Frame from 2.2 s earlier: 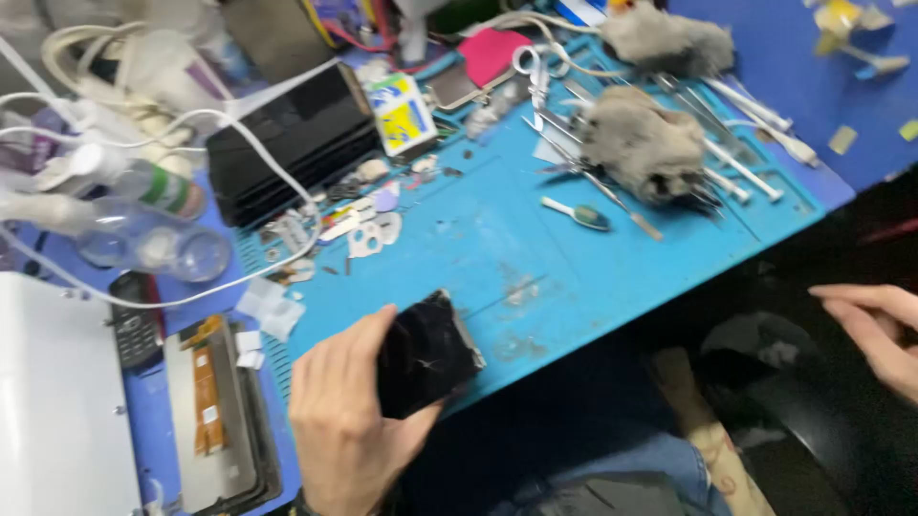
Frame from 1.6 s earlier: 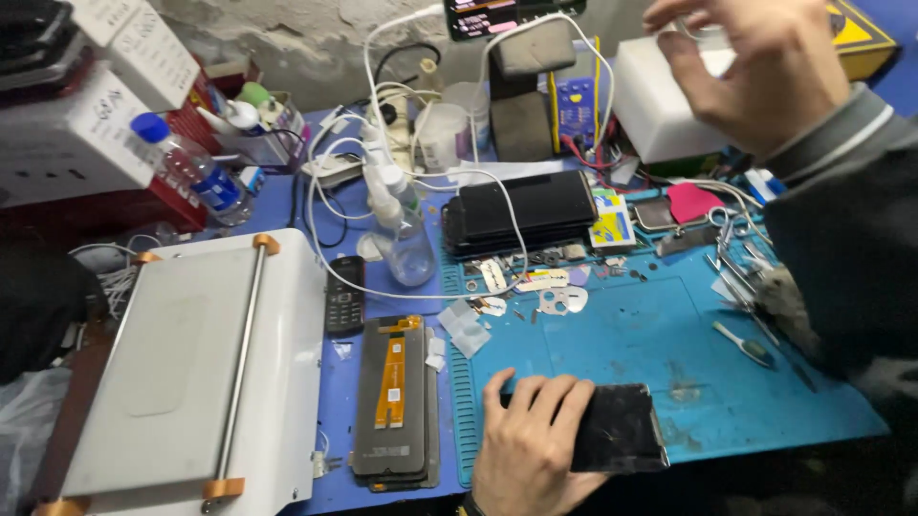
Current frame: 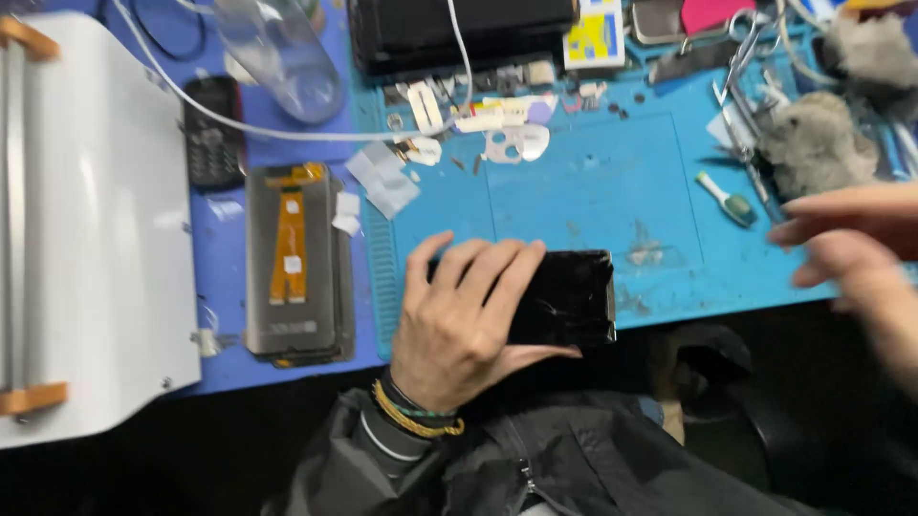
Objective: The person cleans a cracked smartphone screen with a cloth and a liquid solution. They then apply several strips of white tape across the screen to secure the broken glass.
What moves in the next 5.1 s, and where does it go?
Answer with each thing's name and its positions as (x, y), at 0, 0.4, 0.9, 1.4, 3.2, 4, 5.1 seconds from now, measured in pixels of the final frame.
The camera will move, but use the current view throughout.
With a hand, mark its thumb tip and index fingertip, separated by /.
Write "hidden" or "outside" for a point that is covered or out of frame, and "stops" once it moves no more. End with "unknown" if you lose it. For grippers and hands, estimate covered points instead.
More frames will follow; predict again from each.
cracked black smartphone: (524, 298) (540, 334) (597, 275) (590, 311) (623, 326) (617, 339) (579, 262)
frayed gray cleaning cloth: (818, 143) (818, 143) (818, 143) (818, 143) (818, 143) (818, 143) (863, 142)
left hand: (582, 348)/(536, 243) (599, 390)/(563, 270) (523, 350)/(511, 316) (564, 340)/(546, 349) (610, 361)/(601, 361) (646, 418)/(641, 403) (600, 434)/(604, 413)
right hand: (785, 278)/(771, 238) (628, 363)/(622, 302) (690, 349)/(684, 286) (664, 345)/(652, 245) (867, 397)/(876, 388) (733, 363)/(717, 295) (904, 190)/outside

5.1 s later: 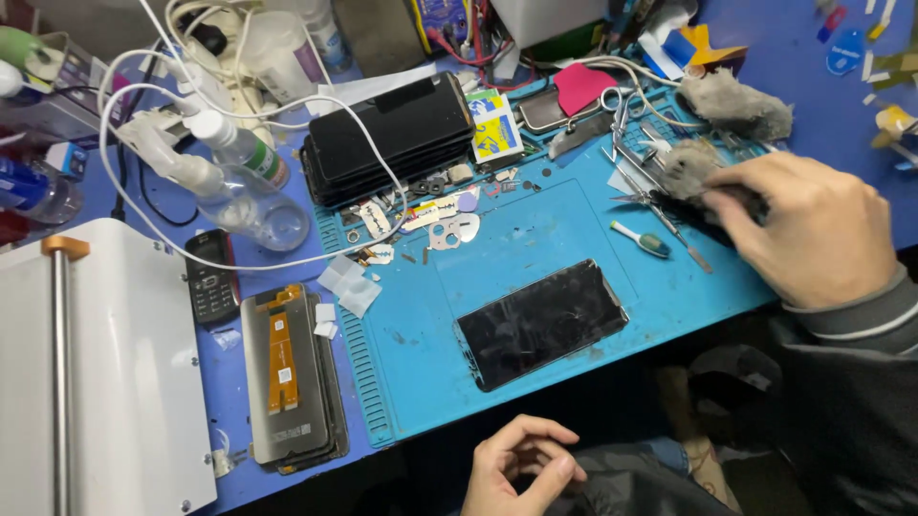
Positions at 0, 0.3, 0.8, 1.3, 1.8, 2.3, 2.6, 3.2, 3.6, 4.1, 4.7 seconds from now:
frayed gray cleaning cloth: (699, 172) (729, 208) (486, 378) (456, 372) (428, 338) (449, 363) (397, 372) (191, 428) (157, 424) (160, 432) (198, 435)
clear plastic spray bottle: (240, 205) (240, 205) (240, 205) (240, 205) (240, 205) (240, 205) (240, 205) (152, 193) (298, 454) (282, 487) (136, 275)
left hand: (565, 461)/(567, 441) (551, 474)/(559, 395) (435, 443)/(424, 373) (403, 440)/(400, 356) (390, 444)/(316, 376) (396, 408)/(391, 370) (339, 416)/(313, 366) outside/(85, 451) outside/(17, 456) outside outside/(21, 456)
right hand: (721, 201)/(728, 172) (764, 280)/(773, 238) (512, 393)/(489, 367) (464, 347)/(437, 293) (466, 322)/(451, 297) (429, 338)/(408, 266) (360, 326)/(311, 228) (27, 226)/(35, 199) outside/(158, 504) outside/(191, 502) (8, 172)/outside

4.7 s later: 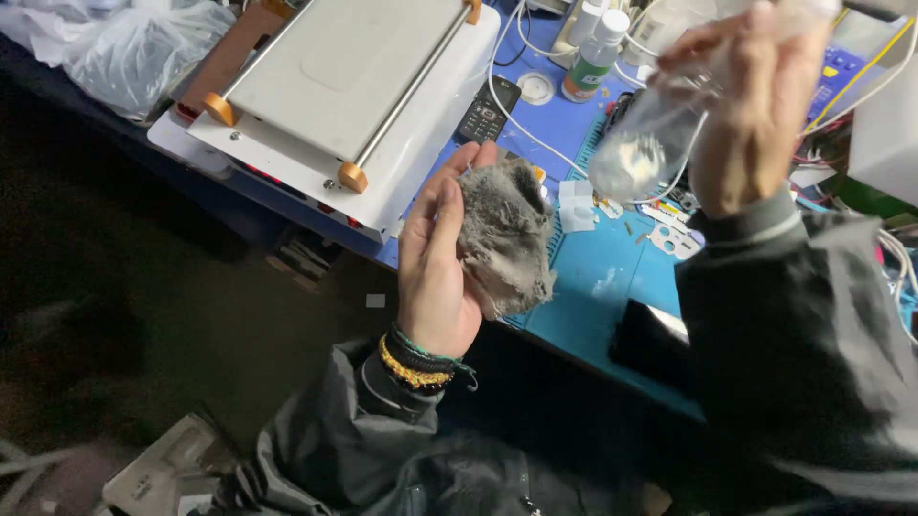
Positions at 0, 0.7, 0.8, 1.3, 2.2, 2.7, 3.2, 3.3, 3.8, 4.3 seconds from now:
frayed gray cleaning cloth: (506, 236) (527, 242) (560, 251) (729, 435) (715, 367) (716, 327) (697, 334) (684, 313) (694, 314) (711, 328)
clear plastic spray bottle: (667, 126) (597, 101) stops
left hand: (449, 188)/(477, 150) (479, 189)/(511, 152) (518, 192)/(549, 156) (702, 405)/(712, 379) (666, 387)/(671, 295) (655, 394)/(663, 293) (650, 418)/(661, 287) (643, 419)/(663, 288) (655, 423)/(659, 291) (657, 417)/(666, 286)
right hand: (750, 17)/outside (631, 96)/(688, 32) (634, 198)/(640, 145) (751, 456)/(724, 433) (708, 413)/(705, 364) (699, 366)/(693, 323) (689, 371)/(686, 324) (672, 364)/(669, 314) (682, 354)/(676, 309) (695, 359)/(696, 317)

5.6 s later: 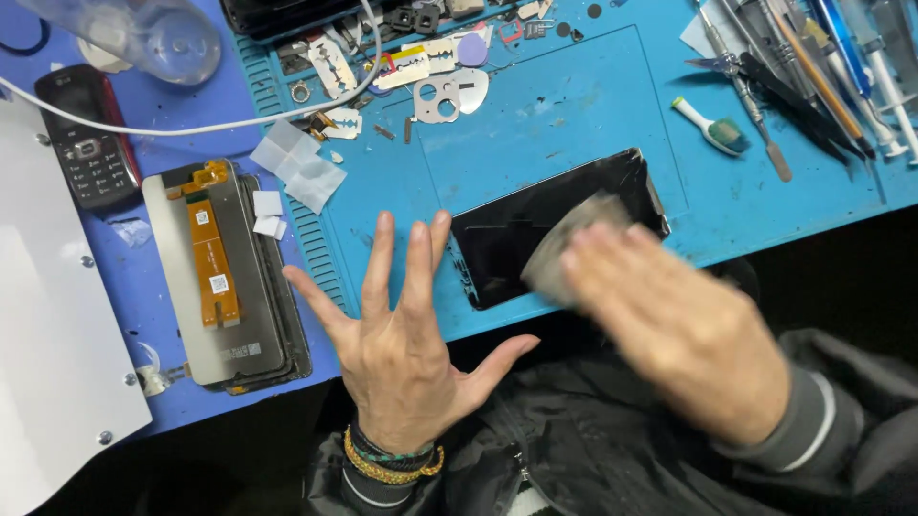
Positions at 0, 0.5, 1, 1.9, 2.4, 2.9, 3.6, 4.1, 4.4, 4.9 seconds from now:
frayed gray cleaning cloth: (578, 251) (577, 245) (597, 251) (539, 278) (636, 223) (554, 319) (623, 336) (724, 310) (742, 231) (835, 205)
left hand: (547, 334)/(428, 229) (548, 329)/(428, 227) (546, 327)/(428, 227) (531, 326)/(443, 227) (537, 324)/(443, 227) (535, 331)/(451, 228) (573, 313)/(566, 258) (666, 388)/(644, 321) (623, 354)/(634, 308) (587, 259)/(567, 179)
right hand: (609, 280)/(579, 230) (595, 282)/(575, 220) (613, 293)/(599, 229) (555, 327)/(541, 268) (622, 285)/(613, 226) (590, 371)/(555, 315) (650, 334)/(615, 277) (716, 296)/(734, 284) (710, 244)/(719, 237) (843, 217)/(833, 191)

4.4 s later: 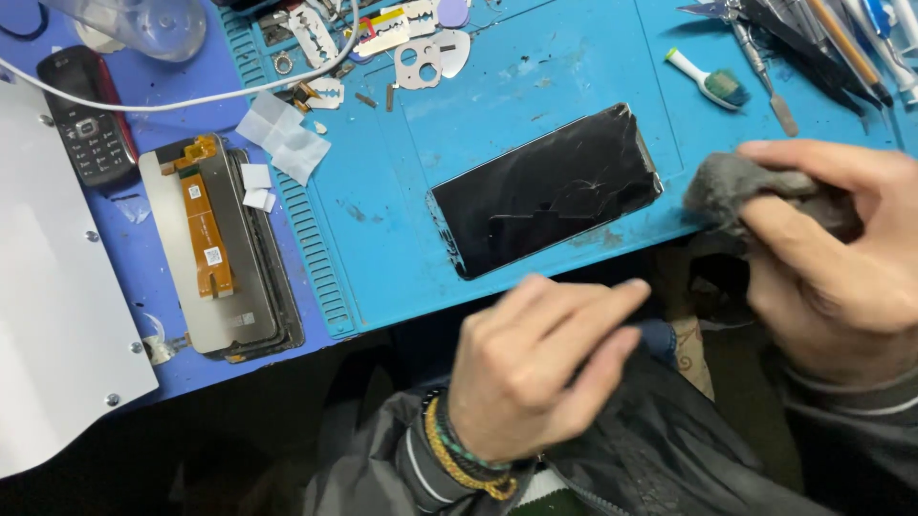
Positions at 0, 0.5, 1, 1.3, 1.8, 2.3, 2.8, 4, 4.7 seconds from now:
cracked black smartphone: (545, 191) (568, 191) (550, 209) (548, 220) stops
frayed gray cleaning cloth: (760, 198) (872, 168) (805, 209) (730, 225) (677, 238) (664, 223) (683, 238) (590, 243) (626, 200)
left hand: (620, 326)/(632, 277) (592, 230)/(565, 143) (597, 250)/(561, 144) (555, 260)/(517, 163) (542, 260)/(511, 164) (542, 264)/(507, 168) (545, 263)/(511, 168) (548, 289)/(503, 168) (549, 293)/(504, 174)
right hand: (726, 214)/(733, 204) (883, 182)/(869, 152) (789, 222)/(780, 203) (727, 240)/(724, 188) (682, 259)/(680, 254) (688, 235)/(662, 207) (703, 255)/(668, 223) (609, 263)/(574, 233) (646, 231)/(598, 199)

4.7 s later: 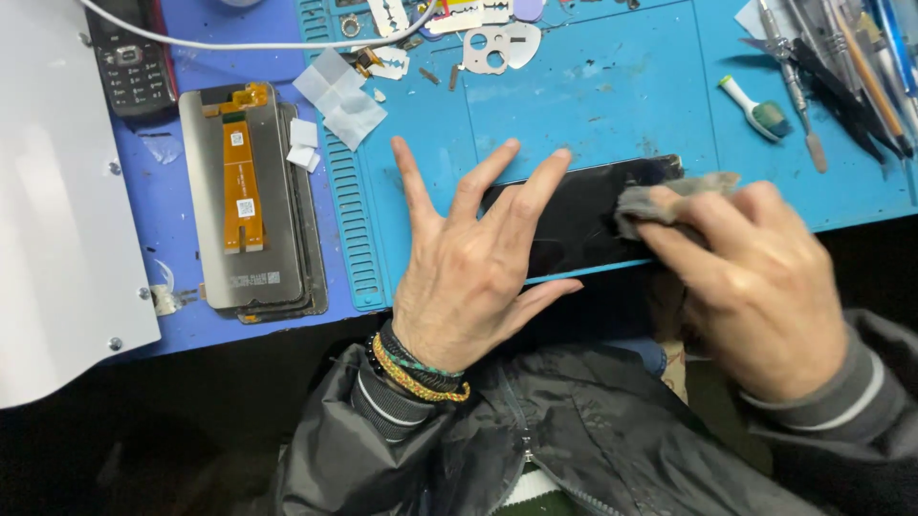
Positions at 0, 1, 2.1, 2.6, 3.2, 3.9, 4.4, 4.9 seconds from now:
frayed gray cleaning cloth: (667, 202) (685, 199) (591, 242) (657, 214) (602, 209) (615, 357) (853, 257) (832, 245)
left hand: (576, 286)/(561, 160) (585, 281)/(563, 161) (566, 279)/(569, 152) (507, 300)/(461, 187) (496, 293)/(461, 188) (524, 306)/(458, 194) (539, 312)/(507, 212) (661, 444)/(690, 362)
right hand: (681, 234)/(640, 199) (678, 237)/(650, 197) (615, 285)/(589, 251) (633, 264)/(605, 233) (594, 256)/(560, 223) (647, 392)/(603, 367) (858, 261)/(837, 267) (830, 246)/(817, 252)

